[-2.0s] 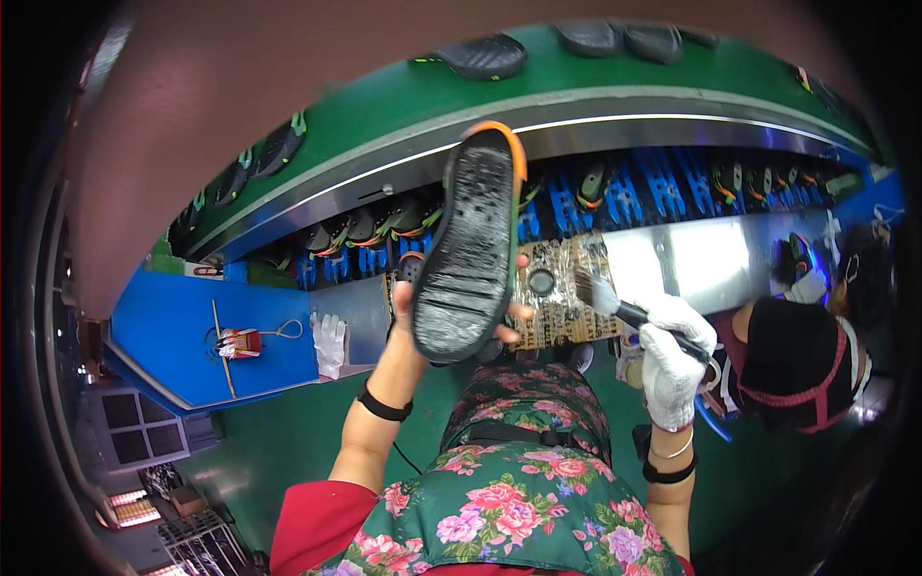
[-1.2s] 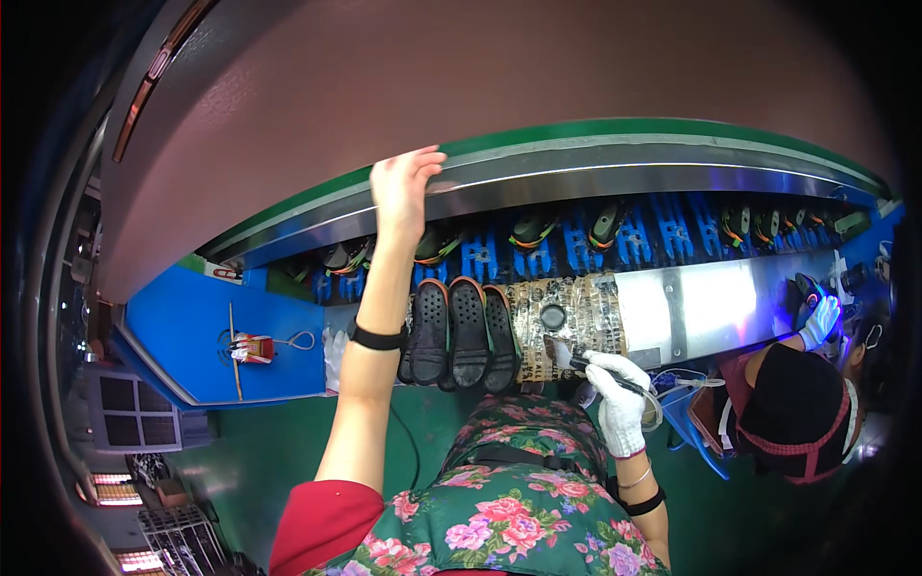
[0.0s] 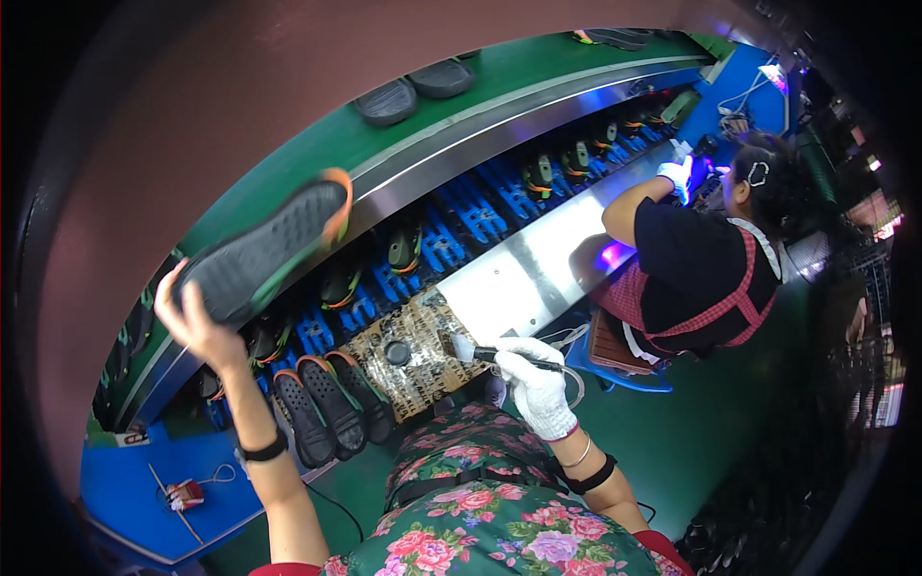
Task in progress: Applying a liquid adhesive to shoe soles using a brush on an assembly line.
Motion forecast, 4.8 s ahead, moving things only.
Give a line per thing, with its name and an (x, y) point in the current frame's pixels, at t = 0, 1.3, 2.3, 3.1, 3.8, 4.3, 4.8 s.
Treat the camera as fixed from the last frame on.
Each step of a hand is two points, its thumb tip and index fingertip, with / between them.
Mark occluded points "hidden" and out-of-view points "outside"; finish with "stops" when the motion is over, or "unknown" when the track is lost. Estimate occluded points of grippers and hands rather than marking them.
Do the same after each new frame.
black shoe sole with orange and green trim: (264, 252) (401, 367) (406, 360) (389, 351) (374, 340) (372, 328) (366, 318)
black-handled glue brush: (497, 356) (427, 325) (402, 373) (415, 374) (427, 384) (431, 404) (439, 392)
left hand: (188, 281)/(174, 275) (350, 366)/(422, 346) (362, 370)/(428, 343) (335, 355)/(410, 333) (309, 349)/(407, 331) (300, 346)/(395, 308) (289, 349)/(391, 304)
right hand: (500, 362)/(502, 347) (438, 343)/(430, 330) (428, 405)/(407, 385) (430, 394)/(420, 384) (443, 408)/(434, 398) (448, 425)/(440, 418) (456, 419)/(453, 407)

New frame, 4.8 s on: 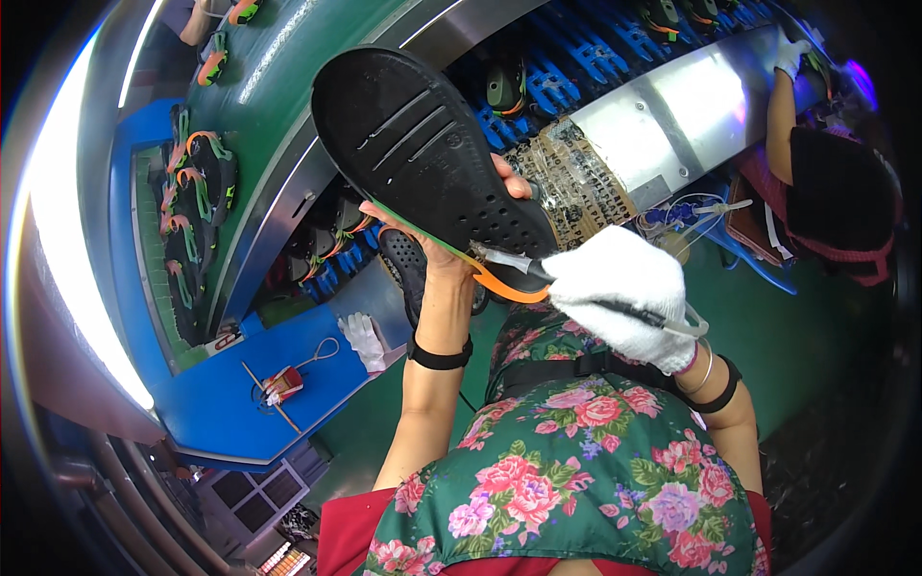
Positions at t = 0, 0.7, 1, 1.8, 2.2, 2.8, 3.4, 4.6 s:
black shoe sole with orange and green trim: (429, 173) (431, 162) (444, 159) (455, 164) (466, 156) (512, 153) (587, 191) (554, 197)
black-handled glue brush: (545, 271) (559, 289) (552, 301) (575, 299) (575, 293) (579, 282) (580, 286) (630, 224)
left hand: (352, 221)/(480, 149) (385, 202)/(491, 151) (361, 205)/(496, 150) (384, 197)/(512, 152) (428, 198)/(520, 157) (387, 169)/(544, 123) (509, 145)/(577, 163) (465, 200)/(557, 174)
right hand: (564, 308)/(561, 294) (575, 316)/(572, 304) (568, 335)/(559, 316) (591, 323)/(592, 315) (592, 328)/(588, 321) (590, 320)/(575, 310) (596, 322)/(576, 314) (635, 243)/(636, 227)

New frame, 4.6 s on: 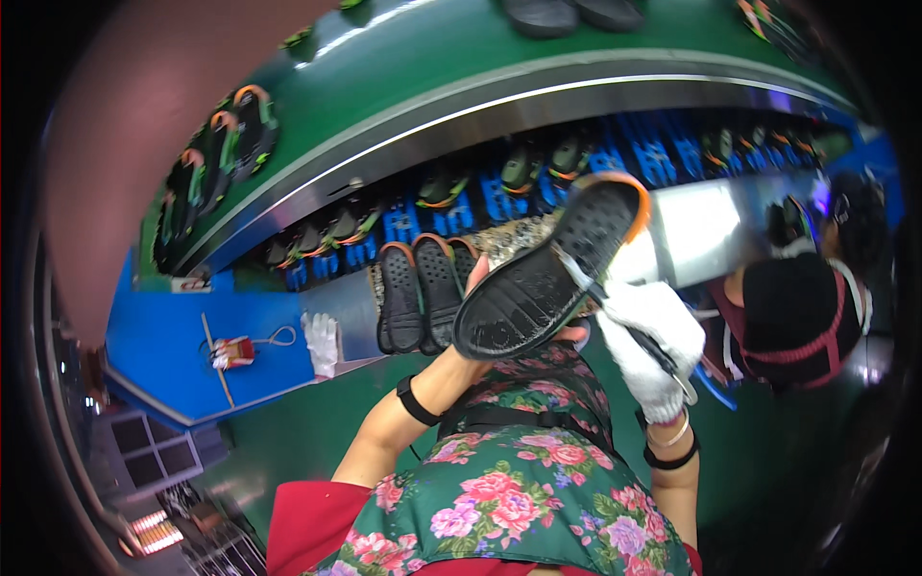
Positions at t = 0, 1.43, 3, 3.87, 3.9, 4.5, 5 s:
black shoe sole with orange and green trim: (550, 269) (541, 248) (544, 210) (587, 223) (587, 223) (567, 213) (556, 259)
black-handled glue brush: (608, 304) (563, 290) (558, 340) (548, 358) (544, 365) (544, 350) (605, 266)
left hand: (477, 247)/(559, 252) (498, 256)/(567, 263) (469, 209)/(560, 188) (518, 206)/(578, 221) (520, 209)/(572, 221) (505, 199)/(581, 209) (511, 252)/(573, 270)
right hand: (607, 320)/(613, 307) (578, 319)/(581, 300) (558, 371)/(554, 354) (557, 388)/(545, 377) (555, 395)/(546, 385) (556, 372)/(558, 359) (600, 285)/(601, 269)

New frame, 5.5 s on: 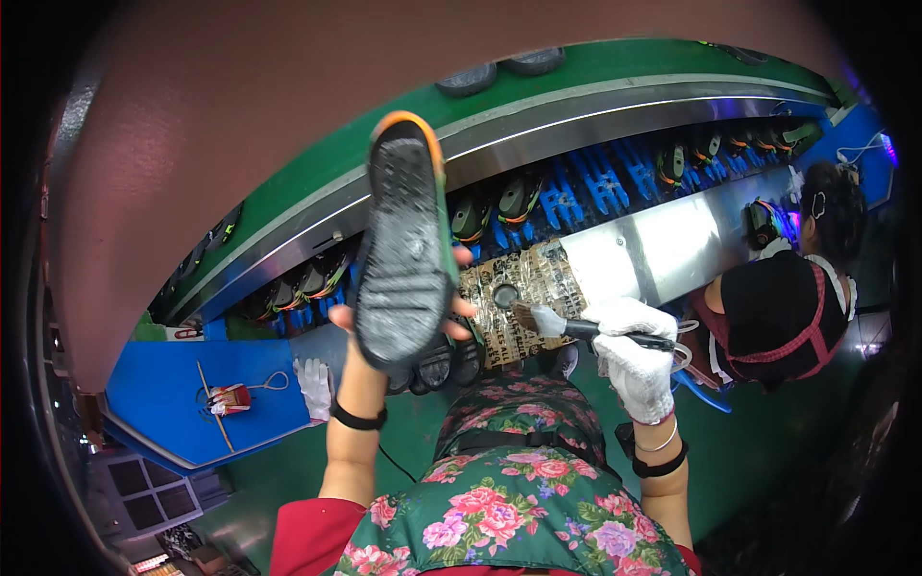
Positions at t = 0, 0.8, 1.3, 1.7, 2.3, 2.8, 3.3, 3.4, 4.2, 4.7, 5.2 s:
black shoe sole with orange and green trim: (405, 242) hidden hidden (320, 133) stops
black shoe sole with orange and green trim: (467, 78) (447, 102) (432, 122) (481, 347) (519, 349) (548, 312) (539, 307) (541, 312) (534, 305) (536, 303) (539, 299)
black-handled glue brush: (588, 330) (569, 335) (614, 329) (601, 318) (560, 309) (568, 263) (533, 305) (558, 293) (548, 312) (542, 362) (556, 353)
left hand: (325, 313)/(439, 240) (397, 113)/(427, 102) (341, 168)/(328, 158) (442, 249)/(456, 254) (460, 310)/(547, 324) (478, 291)/(558, 274) (468, 289)/(555, 280) (466, 287)/(544, 267) (455, 287)/(529, 278) (445, 282)/(547, 284) (433, 275)/(537, 268)
right hand: (587, 348)/(589, 336) (572, 341)/(572, 327) (615, 334)/(616, 319) (614, 333)/(620, 313) (567, 323)/(565, 298) (563, 320)/(558, 301) (551, 337)/(548, 324) (567, 321)/(572, 307) (557, 355)/(548, 338) (553, 382)/(549, 363) (562, 382)/(555, 372)

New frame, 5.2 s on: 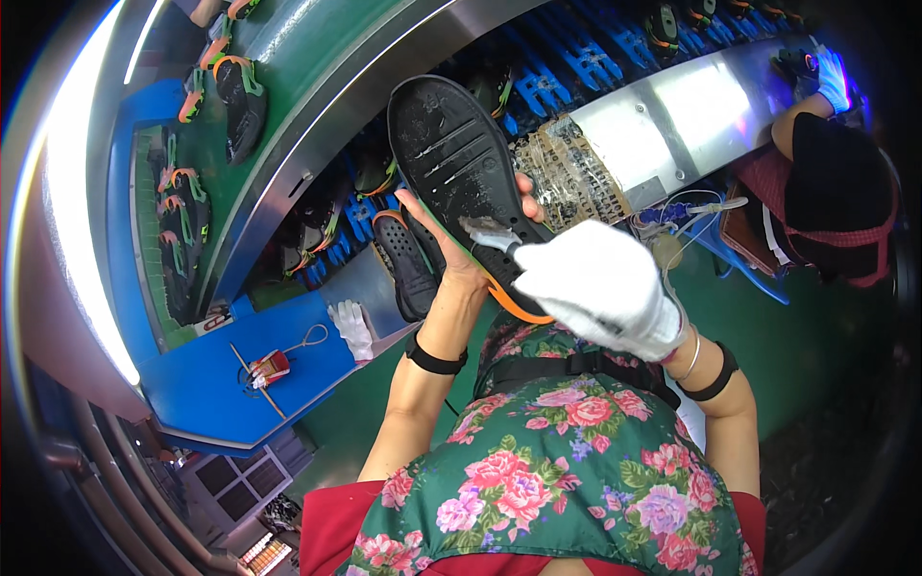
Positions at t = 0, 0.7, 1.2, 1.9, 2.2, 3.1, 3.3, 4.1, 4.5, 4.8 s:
black shoe sole with orange and green trim: (465, 196) (448, 178) (453, 174) (458, 162) (465, 155) (503, 162) (516, 162) (574, 200) (565, 207) (564, 193)
black-handled glue brush: (529, 256) (534, 266) (544, 280) (549, 285) (541, 291) (566, 302) (565, 271) (572, 299) (619, 200) (633, 214)
left hand: (387, 197)/(498, 157) (362, 192)/(481, 138) (357, 188)/(485, 126) (352, 174)/(495, 128) (363, 163)/(499, 123) (395, 142)/(540, 124) (408, 135)/(550, 126) (533, 122)/(593, 169) (548, 185)/(576, 192) (553, 204)/(579, 210)
right hand: (546, 291)/(527, 281) (553, 299)/(545, 284) (560, 296)/(556, 282) (561, 306)/(561, 295) (556, 315)/(556, 305) (579, 312)/(584, 305) (577, 294)/(573, 283) (590, 327)/(577, 320) (626, 213)/(624, 189) (633, 235)/(629, 217)

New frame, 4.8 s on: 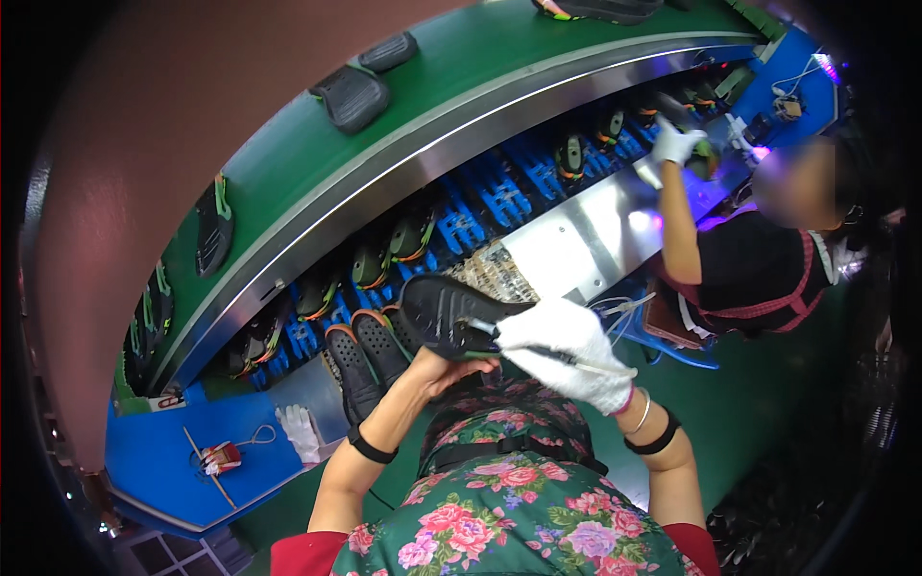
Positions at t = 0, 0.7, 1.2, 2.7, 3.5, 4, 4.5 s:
black shoe sole with orange and green trim: (473, 320) (489, 307) (485, 303) (427, 269) (468, 258) (497, 254) (494, 278)
black-handled glue brush: (516, 338) (512, 271) (496, 286) (493, 380) (502, 377) (499, 368) (529, 324)
left hand: (463, 330)/(486, 333) (431, 316)/(498, 305) (440, 319)/(498, 309) (390, 281)/(465, 245) (398, 265)/(490, 247) (440, 256)/(505, 250) (451, 276)/(505, 273)
right hand: (517, 353)/(511, 341) (526, 313)/(513, 289) (514, 332)/(504, 317) (507, 395)/(506, 388) (517, 396)/(515, 385) (513, 389)/(513, 380) (538, 335)/(536, 318)

